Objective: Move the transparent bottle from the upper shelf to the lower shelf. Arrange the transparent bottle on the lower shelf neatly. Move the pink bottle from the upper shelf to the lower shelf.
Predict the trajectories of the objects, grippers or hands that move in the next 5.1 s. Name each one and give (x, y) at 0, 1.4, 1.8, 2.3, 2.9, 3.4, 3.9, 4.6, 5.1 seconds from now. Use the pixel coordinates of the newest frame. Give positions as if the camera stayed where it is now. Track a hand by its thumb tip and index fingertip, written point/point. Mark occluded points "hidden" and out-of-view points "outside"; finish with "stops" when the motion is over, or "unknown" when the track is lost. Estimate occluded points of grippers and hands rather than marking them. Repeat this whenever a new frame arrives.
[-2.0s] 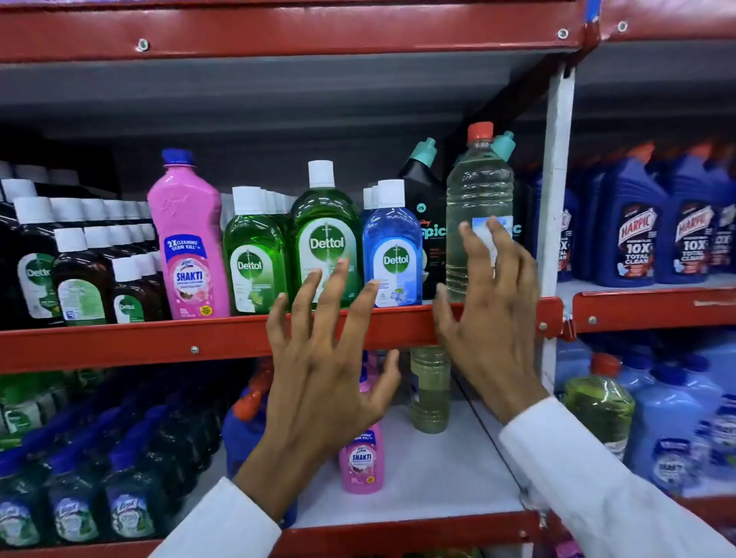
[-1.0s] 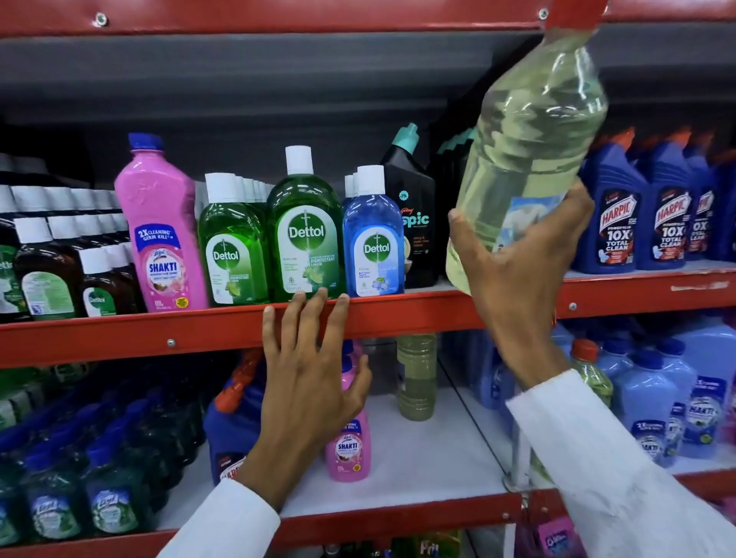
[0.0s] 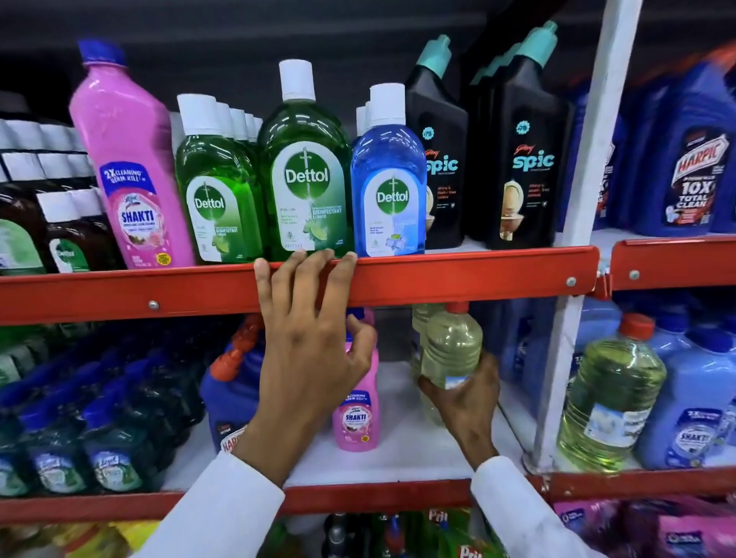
transparent bottle with red cap: (450, 359) (436, 342) stops
transparent yellowish bottle with red cap: (611, 395) (618, 384) (618, 390) (592, 389) (465, 393) (468, 391) (459, 393) stops
pink Shakti bottle with blue cap: (129, 161) (129, 161) (129, 161) (129, 161) (129, 161) (129, 161) (129, 161) (122, 163) (115, 153)
left hand: (347, 318)/(342, 258) (460, 316)/(446, 251) (454, 321)/(446, 252) (433, 315)/(434, 250) (422, 325)/(435, 250) (423, 326)/(434, 251) (255, 324)/(245, 274) (153, 330)/(133, 274) (145, 330)/(130, 275)
right hand: (417, 380)/(462, 353) (578, 403)/(672, 388) (579, 400)/(650, 387) (528, 419)/(613, 387) (433, 408)/(477, 377) (437, 414)/(486, 380) (330, 303)/(343, 264) (85, 136)/(106, 33) (62, 128)/(80, 15)

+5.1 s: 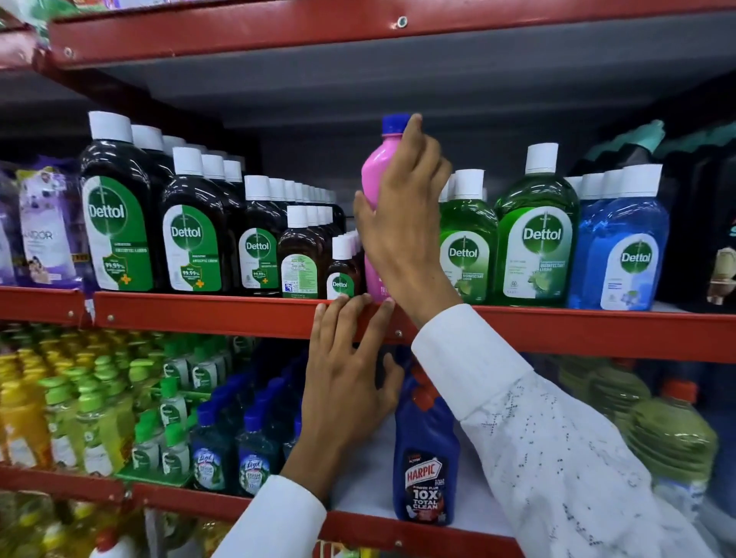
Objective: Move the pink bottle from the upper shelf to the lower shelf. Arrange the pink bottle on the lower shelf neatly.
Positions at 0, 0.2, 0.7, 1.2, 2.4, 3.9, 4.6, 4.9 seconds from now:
pink Shakti bottle with blue cap: (389, 209) (415, 174) (590, 360) (549, 461) (533, 458) (533, 458) (533, 456) (542, 459)
left hand: (386, 354)/(383, 306) (391, 357)/(381, 303) (449, 360)/(444, 305) (461, 360)/(457, 303) (394, 477)/(386, 454) (526, 519)/(498, 478) (523, 514)/(501, 479) (608, 557)/(605, 549)
right hand: (366, 191)/(418, 117) (379, 152)/(468, 61) (552, 354)/(658, 276) (525, 445)/(583, 399) (473, 504)/(465, 465) (568, 535)/(560, 488) (560, 527)/(553, 491) outside/(722, 542)

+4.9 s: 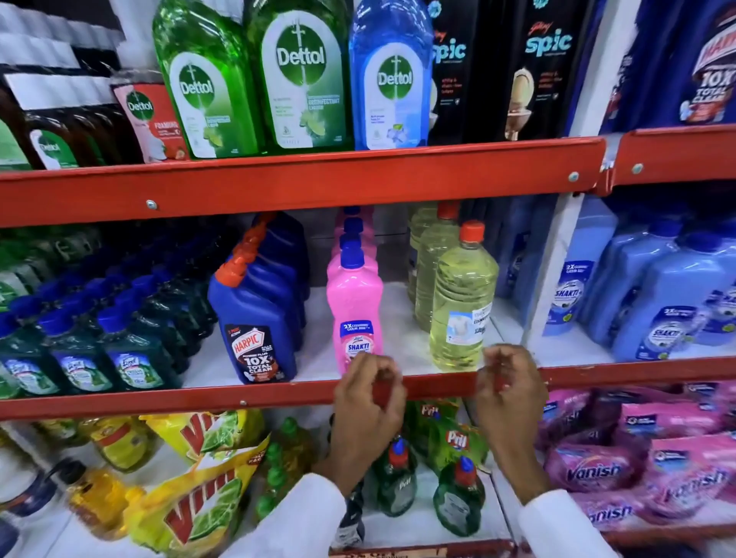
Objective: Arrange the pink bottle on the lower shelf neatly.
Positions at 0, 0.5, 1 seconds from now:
left hand: (395, 378)/(392, 373) (472, 359)/(441, 320) (457, 360)/(437, 323)
right hand: (488, 373)/(484, 351) (473, 364)/(471, 316) (472, 363)/(470, 318)

